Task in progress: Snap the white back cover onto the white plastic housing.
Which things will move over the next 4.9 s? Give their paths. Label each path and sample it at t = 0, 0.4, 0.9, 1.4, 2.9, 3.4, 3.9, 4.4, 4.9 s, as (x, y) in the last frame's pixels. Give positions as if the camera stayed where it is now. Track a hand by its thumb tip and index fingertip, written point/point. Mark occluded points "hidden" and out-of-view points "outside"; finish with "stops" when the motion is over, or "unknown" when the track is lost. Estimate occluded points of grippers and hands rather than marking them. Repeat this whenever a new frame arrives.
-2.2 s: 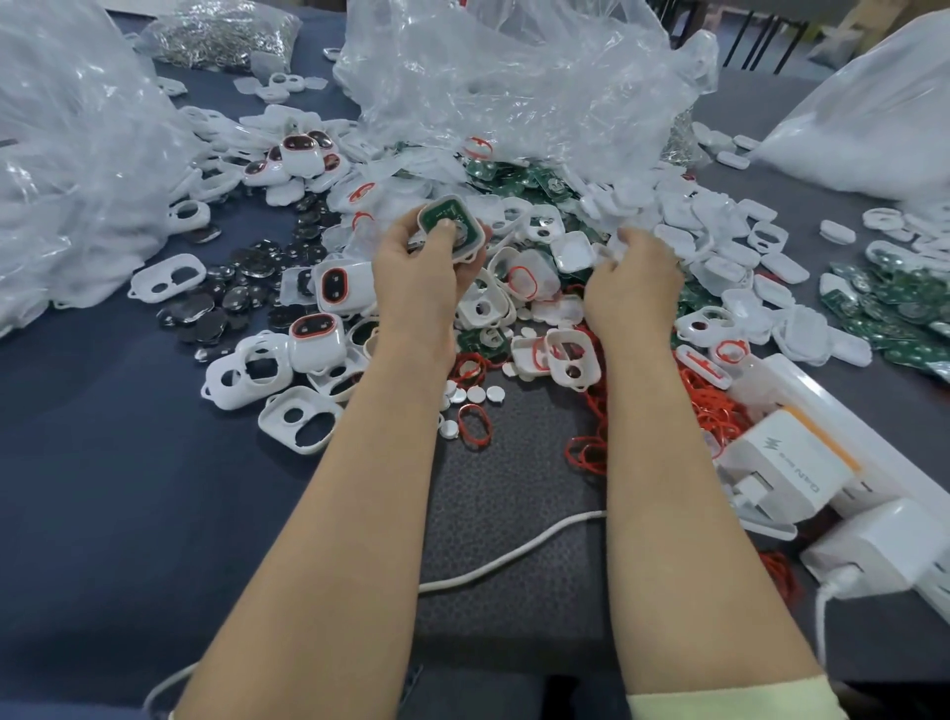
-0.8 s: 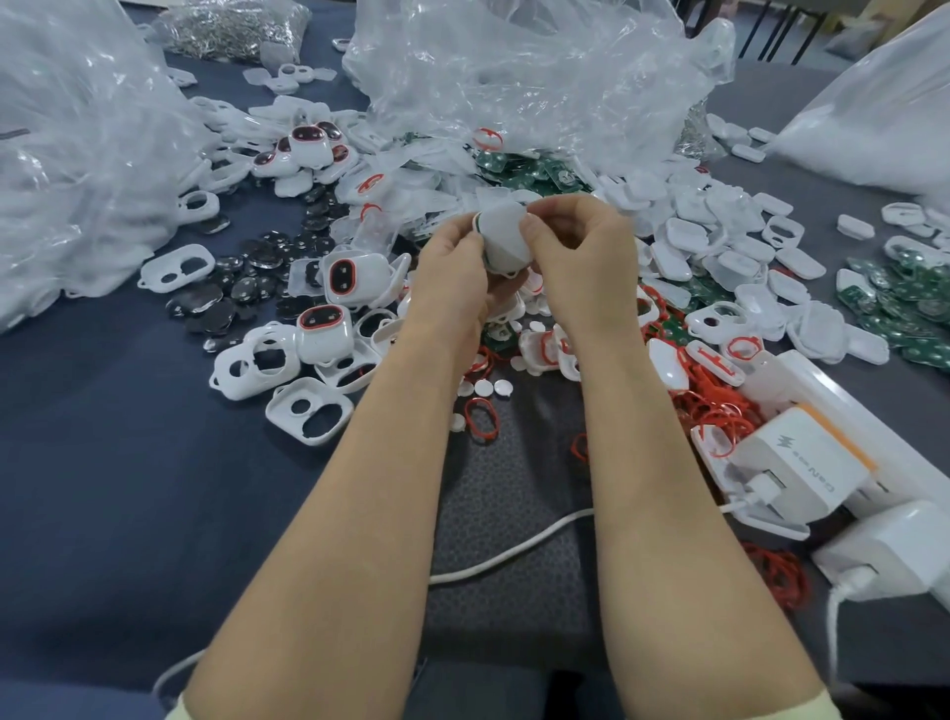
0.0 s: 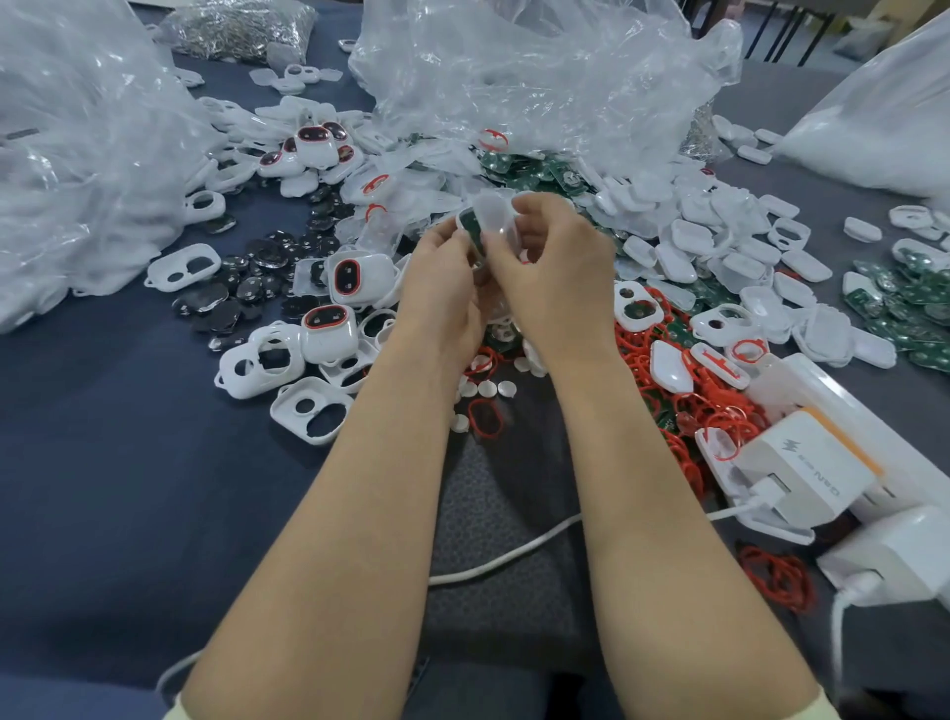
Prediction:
white housing with green circuit board: (477, 233) (481, 235) (480, 236) (468, 241) (468, 232) (456, 228) (459, 230) (512, 239) (509, 250)
white back cover: (496, 220) (562, 189) (519, 199) (477, 226) (475, 215) (464, 215) (461, 216) (512, 227) (509, 243)
left hand: (478, 239)/(482, 215) (480, 231)/(482, 218) (473, 228)/(476, 219) (457, 230)/(471, 220) (452, 219)/(464, 216) (455, 217)/(463, 214) (441, 226)/(450, 214) (510, 223)/(522, 202) (507, 237)/(518, 217)
right hand: (486, 223)/(508, 198) (560, 186)/(575, 194) (516, 212)/(530, 204) (477, 237)/(488, 217) (472, 226)/(481, 240) (466, 218)/(472, 238) (471, 233)/(476, 217) (515, 240)/(515, 220) (521, 228)/(522, 230)

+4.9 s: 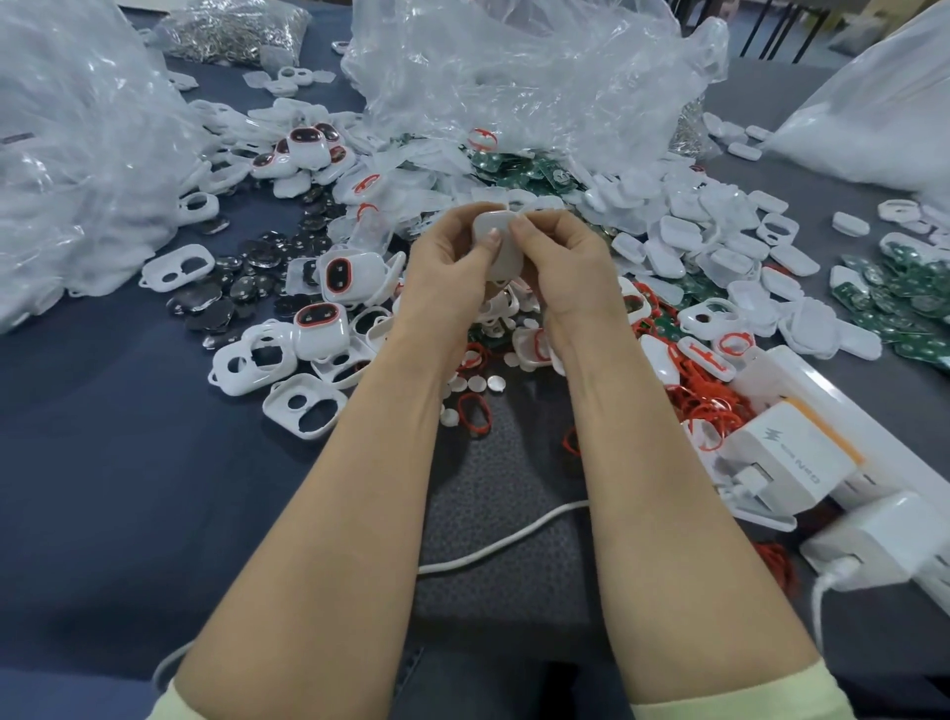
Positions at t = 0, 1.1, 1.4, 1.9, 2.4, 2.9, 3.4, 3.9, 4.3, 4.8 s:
white housing with green circuit board: (497, 248) (507, 217) (536, 224) (521, 230) (511, 227) (522, 229) (514, 225) (513, 226) (523, 227) (511, 225)
left hand: (495, 235)/(506, 215) (479, 237)/(489, 244) (507, 226)/(503, 211) (515, 240)/(507, 235) (509, 236)/(494, 233) (516, 244)/(508, 239) (511, 240)/(501, 234) (512, 236)/(503, 236) (523, 237)/(510, 240) (511, 237)/(506, 238)
right hand: (509, 226)/(510, 228) (493, 212)/(501, 212) (538, 236)/(523, 227) (519, 229)/(518, 221) stops

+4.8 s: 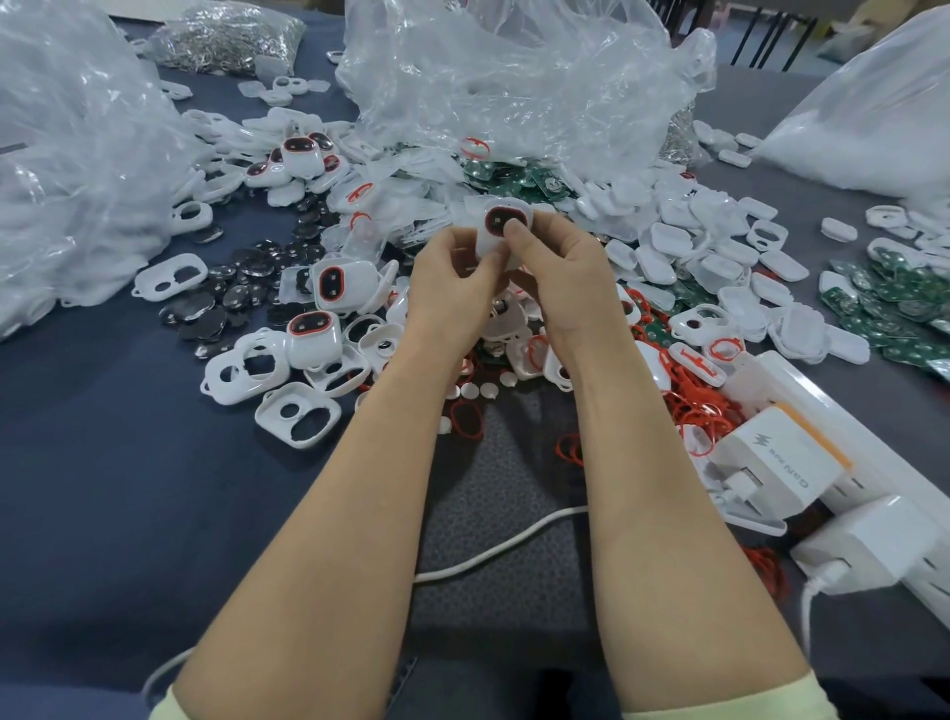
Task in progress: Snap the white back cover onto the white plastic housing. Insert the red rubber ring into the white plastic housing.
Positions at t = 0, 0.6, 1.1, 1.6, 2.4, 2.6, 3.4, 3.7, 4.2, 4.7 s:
white housing with green circuit board: (503, 232) (507, 230) (501, 229) (521, 237) (497, 225) (468, 193) hidden hidden hidden hidden
left hand: (503, 243)/(499, 244) (505, 242)/(501, 243) (497, 244)/(493, 240) (509, 256)/(510, 248) (493, 235)/(487, 239) (461, 200)/(458, 202) outside (128, 158)/(137, 155) (113, 150)/(117, 139) (404, 161)/(432, 181)
right hand: (506, 231)/(494, 226) (512, 230)/(499, 222) (504, 227)/(493, 222) (499, 233)/(506, 226) (493, 233)/(480, 216) (468, 195)/(458, 206) (16, 174)/(6, 149) (273, 135)/(259, 118) (216, 181)/(227, 184) (463, 184)/(450, 170)

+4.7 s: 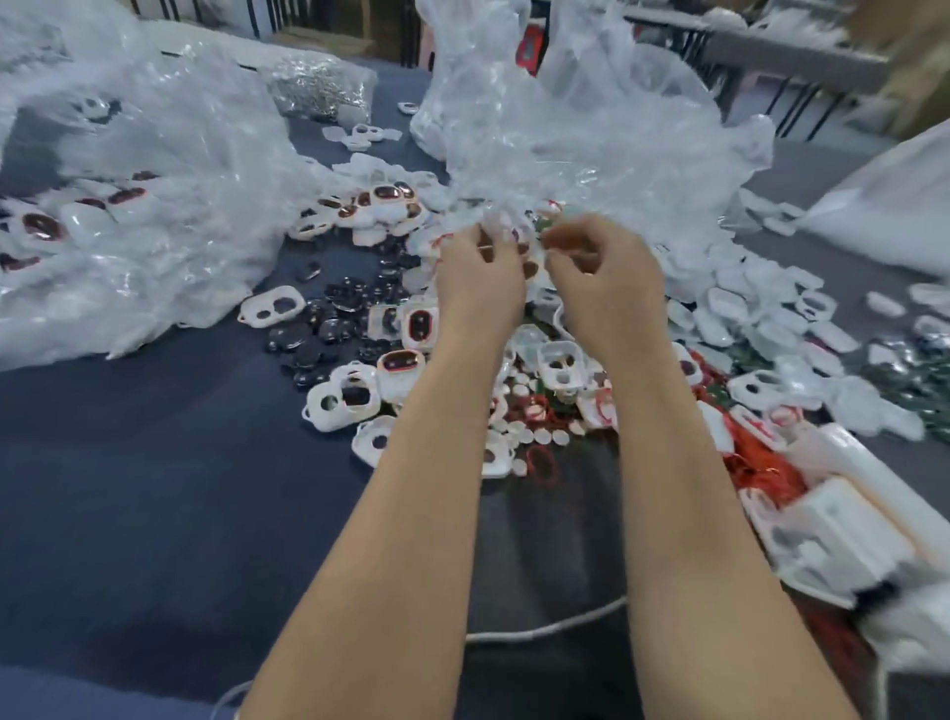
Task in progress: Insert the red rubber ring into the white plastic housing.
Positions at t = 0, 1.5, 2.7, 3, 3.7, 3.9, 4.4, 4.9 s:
white plastic housing shell: (505, 233) (568, 289) (569, 292) (567, 288) (563, 296) (560, 292) (572, 288) (578, 287)
red rubber ring: hidden (575, 296) (569, 307) (569, 305) (569, 306) (563, 305) (570, 304) (483, 268)
left hand: (497, 226)/(520, 245) (577, 289)/(573, 291) (551, 287)/(551, 288) (552, 292)/(562, 288) (568, 300)/(554, 294) (550, 299)/(546, 292) (557, 298)/(559, 287) (572, 291)/(579, 283)
right hand: (552, 251)/(539, 237) (589, 297)/(576, 294) (590, 297)/(575, 294) (591, 294)/(576, 291) (587, 299)/(572, 299) (579, 299)/(571, 297) (580, 298)/(564, 301) (609, 260)/(582, 295)

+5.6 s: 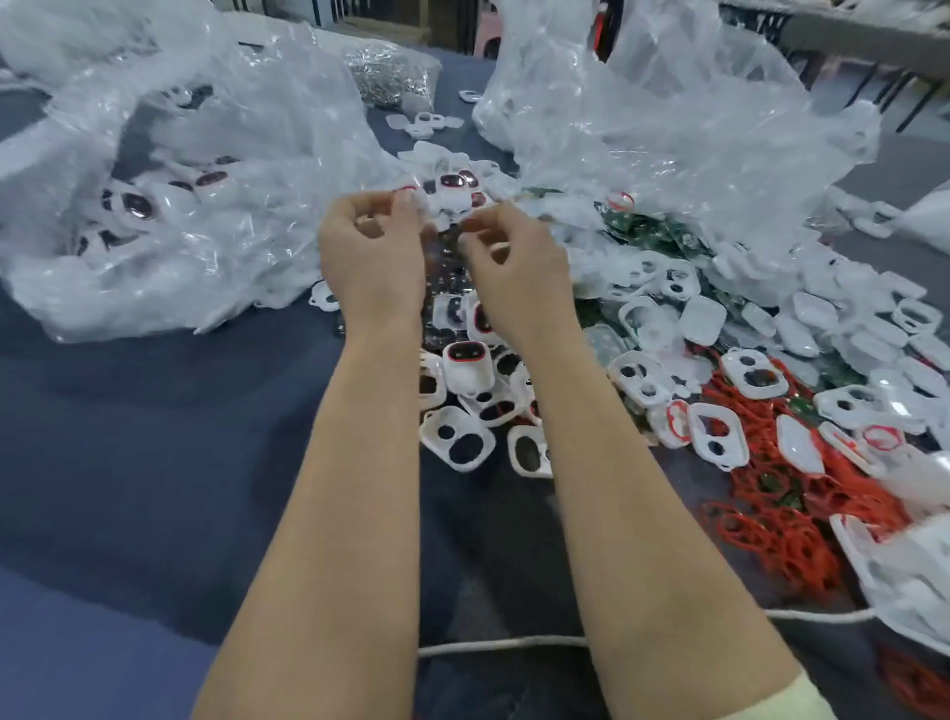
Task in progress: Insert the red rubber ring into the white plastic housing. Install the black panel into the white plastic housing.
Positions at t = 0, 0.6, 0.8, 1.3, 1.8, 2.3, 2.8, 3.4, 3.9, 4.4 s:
white plastic housing shell: (411, 206) (477, 225) (597, 259) (627, 291) (635, 295) (610, 282) (652, 285) (603, 271) (545, 263) (568, 265)
red rubber ring: (407, 190) (476, 214) hidden hidden hidden hidden (660, 270) hidden hidden hidden
black oval panel: hidden (544, 229) (627, 255) (625, 283) (633, 289) (611, 278) (660, 270) (596, 266) (542, 257) (565, 257)
left hand: (408, 196)/(401, 200) (478, 223)/(464, 209) (590, 253)/(588, 235) (618, 283)/(622, 272) (629, 291)/(635, 283) (607, 277)/(617, 269) (603, 293)/(640, 269) (600, 266)/(620, 292) (547, 257)/(561, 253) (566, 254)/(566, 253)
right hand: (462, 230)/(456, 227) (556, 230)/(549, 218) (640, 259)/(639, 251) (644, 279)/(638, 275) (648, 286)/(661, 275) (629, 275)/(619, 275) (666, 281)/(656, 276) (618, 292)/(598, 273) (592, 405)/(592, 396) (613, 345)/(629, 321)

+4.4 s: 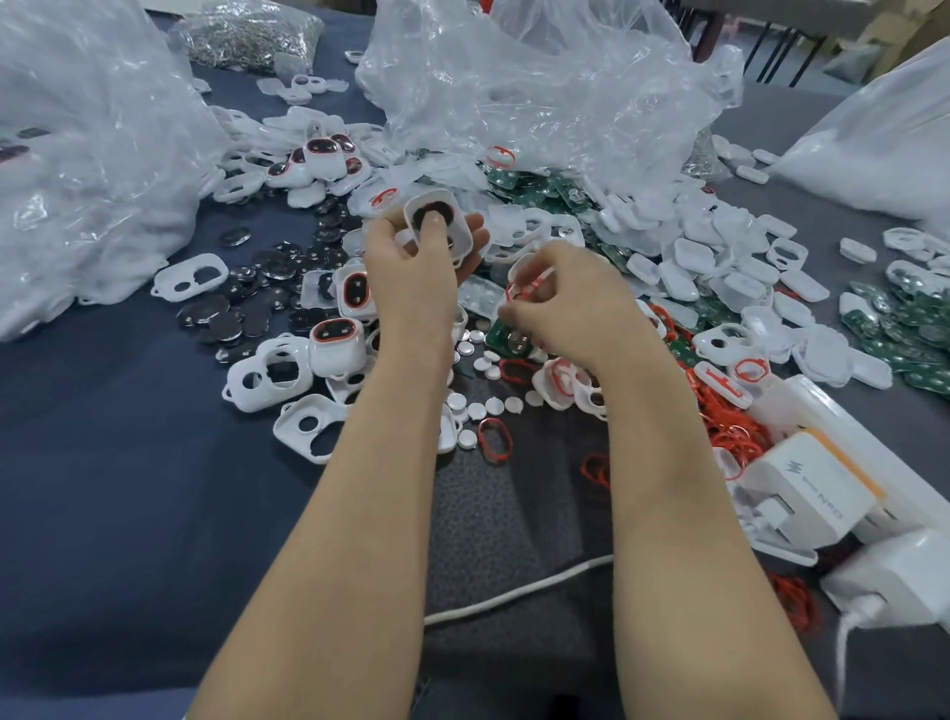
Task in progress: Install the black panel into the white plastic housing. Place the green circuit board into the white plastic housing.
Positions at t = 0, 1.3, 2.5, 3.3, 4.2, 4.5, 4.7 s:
white plastic housing shell: (438, 224) (485, 239) (513, 233) (495, 240) (374, 204) (470, 234) (503, 258)
black oval panel: (433, 215) (482, 225) (510, 224) (493, 232) (370, 198) (467, 226) (500, 250)
translucent white plastic plate: hidden hidden hidden hidden (445, 203) (527, 218) (548, 229)
left hand: (434, 212)/(433, 210) (478, 232)/(480, 225) (514, 252)/(508, 229) (495, 246)/(492, 225) (379, 210)/(368, 187) (466, 228)/(470, 214) (481, 245)/(495, 239)
right hand: (496, 306)/(510, 279) (531, 245)/(530, 235) (521, 246)/(529, 240) (513, 235)/(517, 242) (443, 210)/(451, 186) (546, 221)/(547, 192) (570, 234)/(574, 213)

